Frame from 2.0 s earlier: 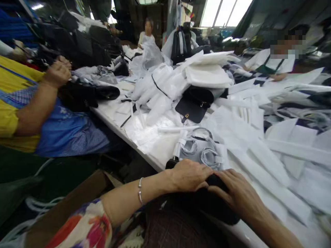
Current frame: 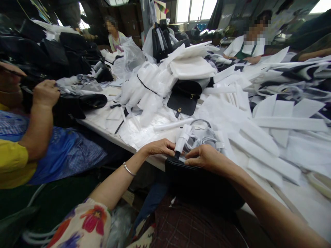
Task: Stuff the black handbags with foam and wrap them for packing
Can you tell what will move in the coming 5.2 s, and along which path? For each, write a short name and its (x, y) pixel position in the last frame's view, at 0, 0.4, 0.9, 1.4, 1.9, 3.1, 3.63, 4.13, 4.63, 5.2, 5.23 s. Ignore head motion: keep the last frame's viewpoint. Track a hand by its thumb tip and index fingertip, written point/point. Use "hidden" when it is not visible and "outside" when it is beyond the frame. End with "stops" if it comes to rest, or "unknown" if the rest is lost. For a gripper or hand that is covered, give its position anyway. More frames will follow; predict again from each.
black handbag with wrapped straps: (203, 172) (199, 172) (202, 170) (203, 169) (201, 165) (207, 150) (207, 150) (205, 154) (208, 154) (206, 157) (206, 156)
left hand: (176, 158)/(182, 156) (176, 158)/(180, 157) (177, 153)/(181, 153) (170, 156)/(176, 158) (182, 129)/(180, 130) (189, 142)/(187, 132) (191, 137)/(184, 135) (189, 144)/(182, 143) (191, 146)/(183, 141) (191, 142)/(181, 127) (191, 142)/(181, 127)
right hand: (186, 161)/(186, 163) (183, 155)/(185, 162) (183, 177)/(187, 154) (188, 180)/(195, 168) (190, 176)/(197, 168) (197, 144)/(205, 145) (212, 146)/(218, 147) (212, 150)/(216, 151) (208, 153)/(206, 146) (196, 147)/(203, 150) (196, 147)/(202, 150)

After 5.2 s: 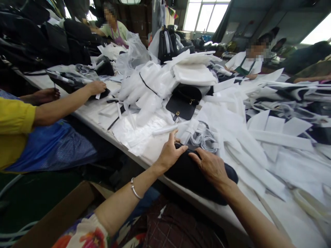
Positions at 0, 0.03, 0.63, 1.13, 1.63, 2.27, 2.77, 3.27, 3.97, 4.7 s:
black handbag with wrapped straps: (199, 164) (199, 163) (197, 157) (201, 157) (204, 163) (207, 167) (209, 171) (188, 156) (200, 164) (193, 158)
white pointed foam strip: (282, 140) (282, 140) (282, 140) (282, 140) (282, 140) (265, 136) (230, 126) (180, 111) (157, 157) (174, 159)
left hand: (186, 147)/(178, 131) (185, 147)/(178, 131) (176, 139)/(173, 132) (184, 137)/(186, 136) (186, 132)/(185, 132) unknown
right hand: (190, 153)/(196, 156) (190, 153)/(196, 156) (224, 155)/(224, 147) unknown

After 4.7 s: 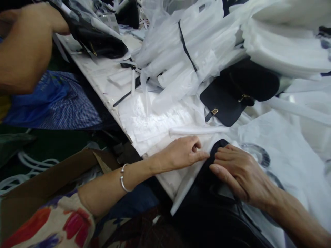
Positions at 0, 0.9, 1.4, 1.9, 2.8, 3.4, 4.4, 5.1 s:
black handbag with wrapped straps: (233, 207) (242, 203) (244, 211) (251, 218) (254, 223) (253, 216) (251, 235) outside
white pointed foam strip: (190, 176) (189, 180) (187, 174) (197, 160) (208, 152) (205, 150) hidden hidden
white pointed foam strip: (328, 217) (328, 217) (328, 217) (328, 217) (328, 217) (328, 217) (328, 217) outside
left hand: (208, 155)/(202, 149) (222, 166)/(224, 159) (206, 170)/(214, 163) (208, 166)/(212, 152) (189, 170)/(207, 176) (185, 180)/(212, 187) (198, 224)/(205, 192) unknown
right hand: (213, 166)/(223, 179) (216, 161)/(217, 170) (207, 154)/(208, 161) unknown

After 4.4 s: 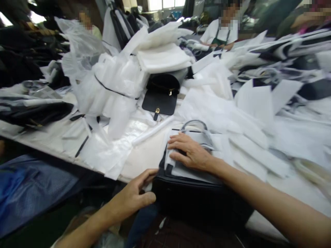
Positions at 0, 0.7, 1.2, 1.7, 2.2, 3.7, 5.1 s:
black handbag with wrapped straps: (197, 176) (227, 206) (227, 206) (227, 206) (221, 194) (193, 173) (193, 177)
white pointed foam strip: (248, 132) (260, 132) (265, 132) (319, 176) outside (223, 163) hidden
right hand: (170, 156)/(167, 151) (232, 126)/(227, 124) (283, 123)/(280, 123) outside (319, 199)/(283, 185) (212, 147)/(211, 143) (215, 146)/(211, 136)

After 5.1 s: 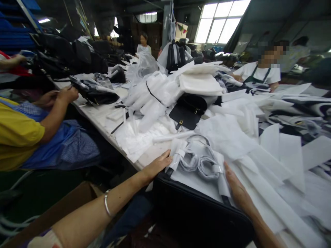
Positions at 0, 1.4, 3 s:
black handbag with wrapped straps: (199, 189) (196, 168) (196, 176)
left hand: (173, 155)/(173, 150) (172, 153)/(174, 146) (182, 136)/(183, 136)
right hand: (227, 171)/(225, 163) (242, 175)/(236, 170) unknown

